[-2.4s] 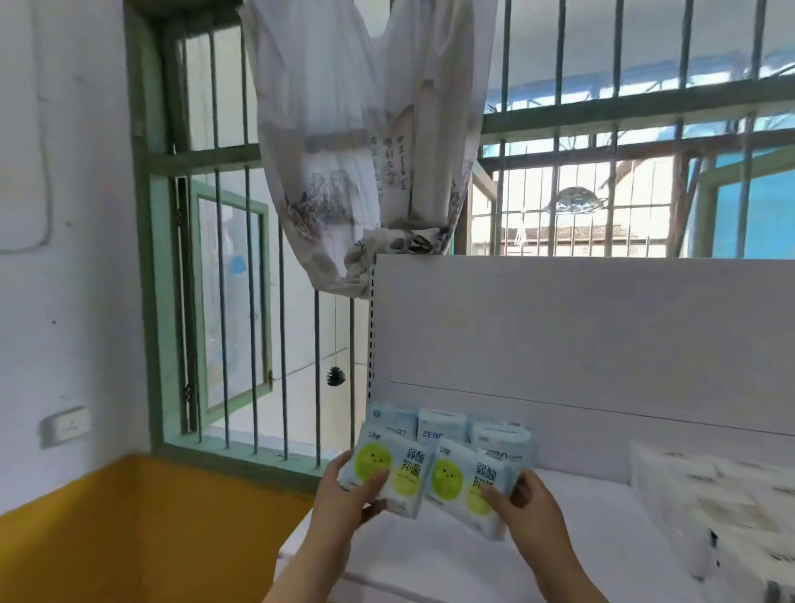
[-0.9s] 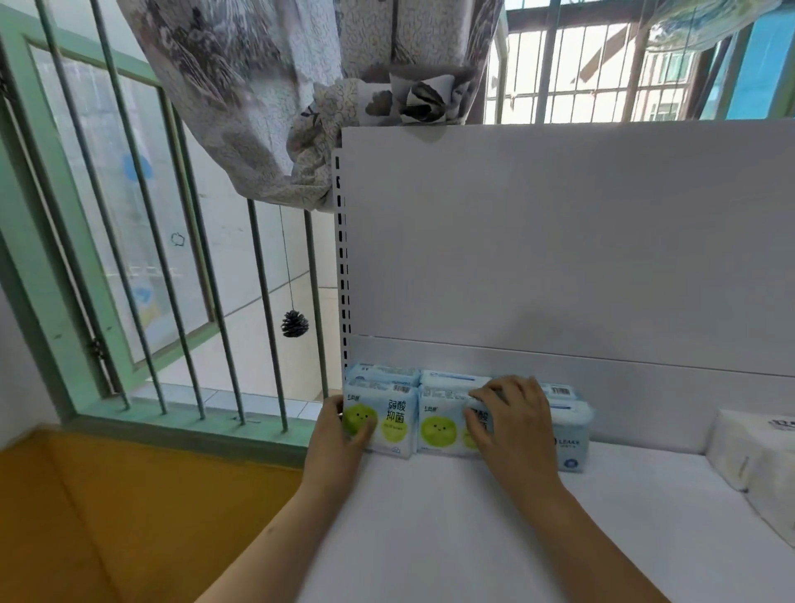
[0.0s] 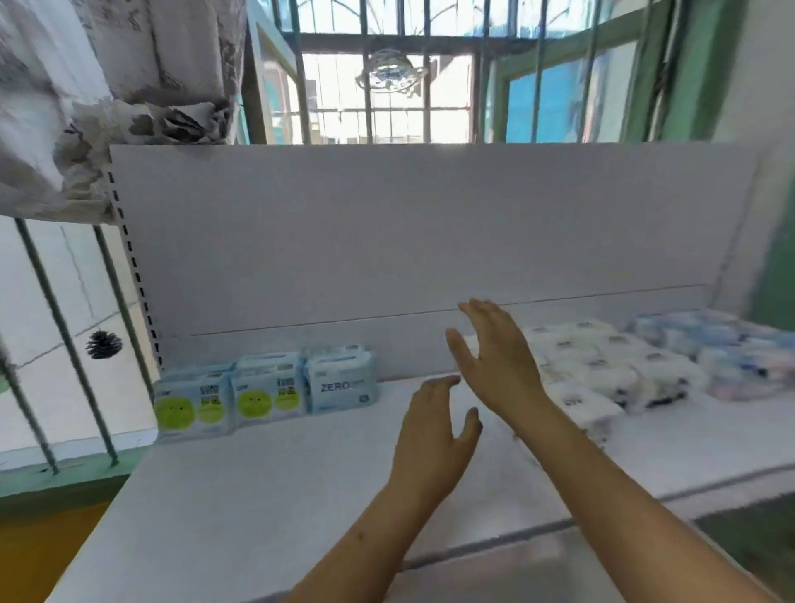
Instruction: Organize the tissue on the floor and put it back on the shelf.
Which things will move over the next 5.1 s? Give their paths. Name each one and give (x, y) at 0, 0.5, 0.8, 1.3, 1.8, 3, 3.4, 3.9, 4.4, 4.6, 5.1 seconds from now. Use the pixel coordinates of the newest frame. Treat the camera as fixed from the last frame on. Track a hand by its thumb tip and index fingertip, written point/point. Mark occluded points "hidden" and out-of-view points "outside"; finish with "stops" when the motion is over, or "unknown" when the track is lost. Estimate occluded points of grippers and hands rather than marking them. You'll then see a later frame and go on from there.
tissue pack with green smiley: hidden outside outside outside outside outside outside outside outside outside (399, 529)
left hand: (473, 405)/(459, 371) outside unknown
right hand: (451, 327)/(461, 302) outside unknown

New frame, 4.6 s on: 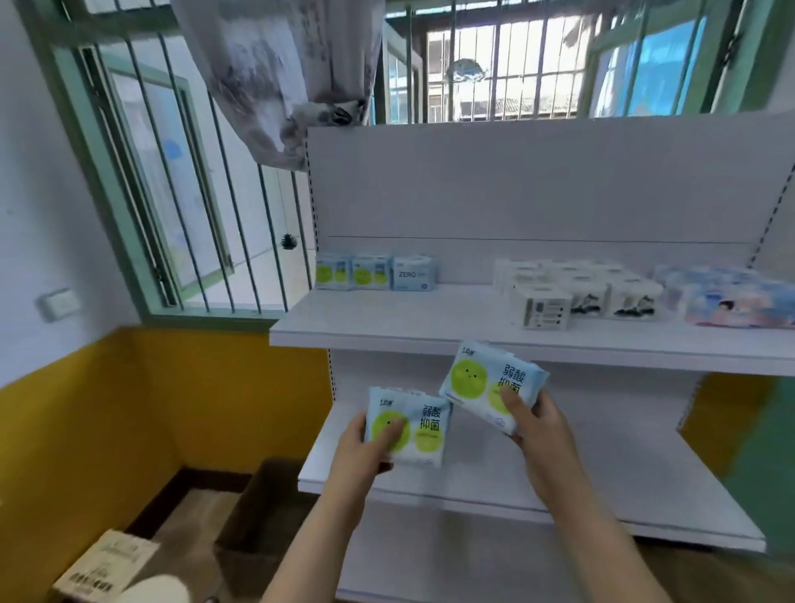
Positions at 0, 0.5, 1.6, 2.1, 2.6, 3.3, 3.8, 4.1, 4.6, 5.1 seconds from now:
tissue pack with green smiley: (407, 425) (334, 312) (331, 279) stops
tissue pack with green smiley: (492, 387) (411, 298) (376, 284) (372, 280) stops
left hand: (403, 422)/(397, 416) (331, 309)/(319, 300) (324, 274)/(309, 264) (330, 278)/(310, 259) (468, 289)/(477, 282) outside outside outside outside outside
right hand: (500, 391)/(502, 379) (409, 295)/(415, 282) (382, 281)/(394, 269) (379, 276)/(379, 269) (505, 229)/(526, 217) outside outside outside outside outside

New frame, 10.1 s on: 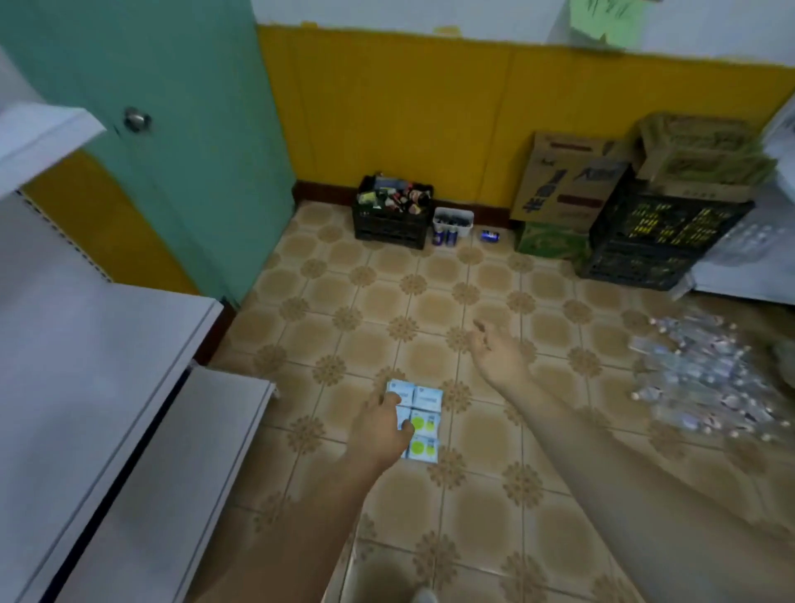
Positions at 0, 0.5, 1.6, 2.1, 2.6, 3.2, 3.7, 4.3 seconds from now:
blue ZERO tissue pack: (404, 418) (404, 418) (397, 410) (367, 322) (190, 317) hidden hidden hidden
tissue pack with green smiley: (425, 423) (425, 423) (425, 414) (415, 308) (265, 244) hidden hidden hidden
left hand: (408, 418)/(397, 397) (389, 390)/(381, 383) (398, 410)/(389, 412) (365, 320)/(359, 321) (185, 330)/(180, 330) unknown
right hand: (470, 329)/(476, 321) (465, 348)/(473, 349) (424, 407)/(431, 412) (417, 305)/(419, 302) (273, 235)/(262, 236) unknown

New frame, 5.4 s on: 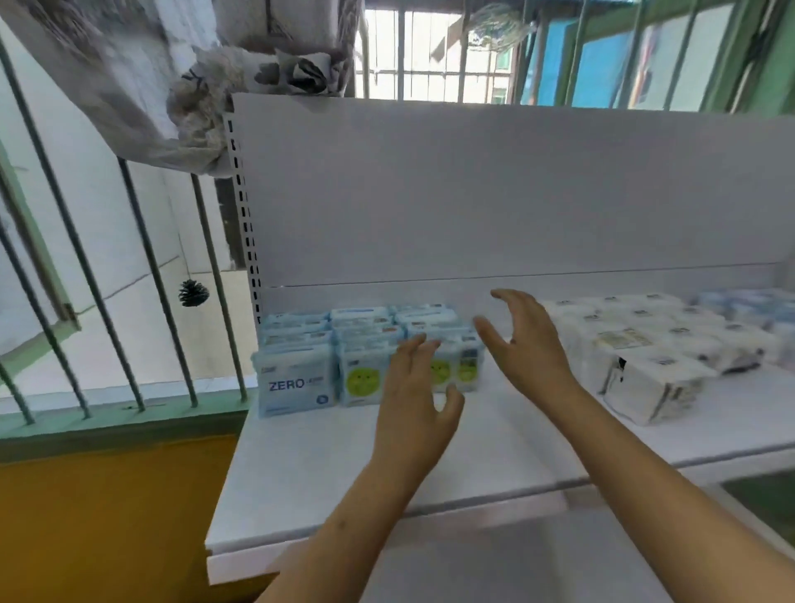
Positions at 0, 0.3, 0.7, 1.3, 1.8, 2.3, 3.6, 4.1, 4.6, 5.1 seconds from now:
blue ZERO tissue pack: outside outside outside outside outside outside outside outside outside (435, 438)
blue ZERO tissue pack: outside outside outside outside outside outside outside outside outside (519, 404)
left hand: (452, 383)/(437, 337) (726, 524)/(710, 456) outside unknown
right hand: (478, 316)/(492, 292) (751, 384)/(772, 364) outside unknown

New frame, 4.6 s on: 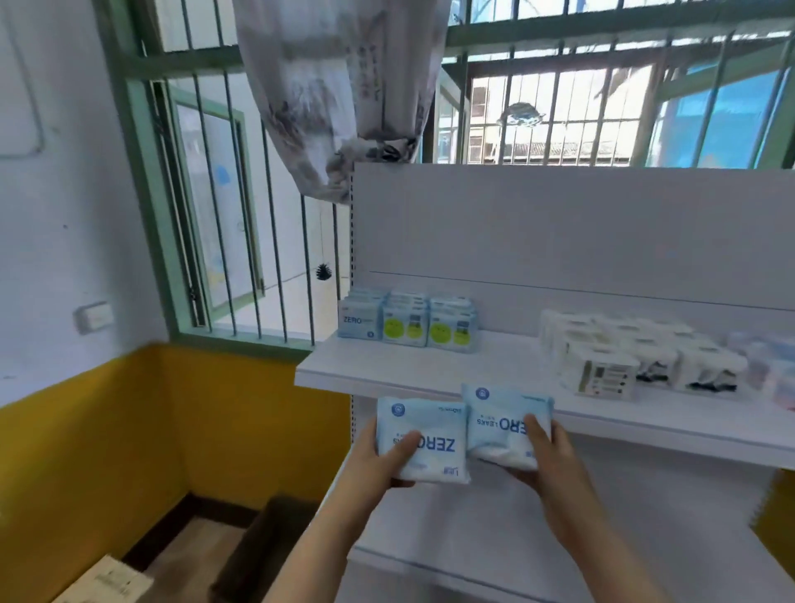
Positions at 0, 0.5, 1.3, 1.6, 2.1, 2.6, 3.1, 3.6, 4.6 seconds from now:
blue ZERO tissue pack: (422, 439) (398, 338) (404, 327) (403, 329) (403, 329) hidden hidden hidden hidden
blue ZERO tissue pack: (508, 426) (458, 340) (449, 334) (440, 328) (440, 328) hidden hidden hidden hidden
left hand: (419, 434)/(406, 417) (398, 338)/(384, 328) (408, 326)/(384, 302) (421, 276)/(411, 261) (638, 402)/(653, 379) outside unknown
right hand: (524, 418)/(522, 414) (463, 337)/(471, 332) (454, 331)/(467, 309) (450, 312)/(474, 295) (573, 474)/(626, 469) unknown

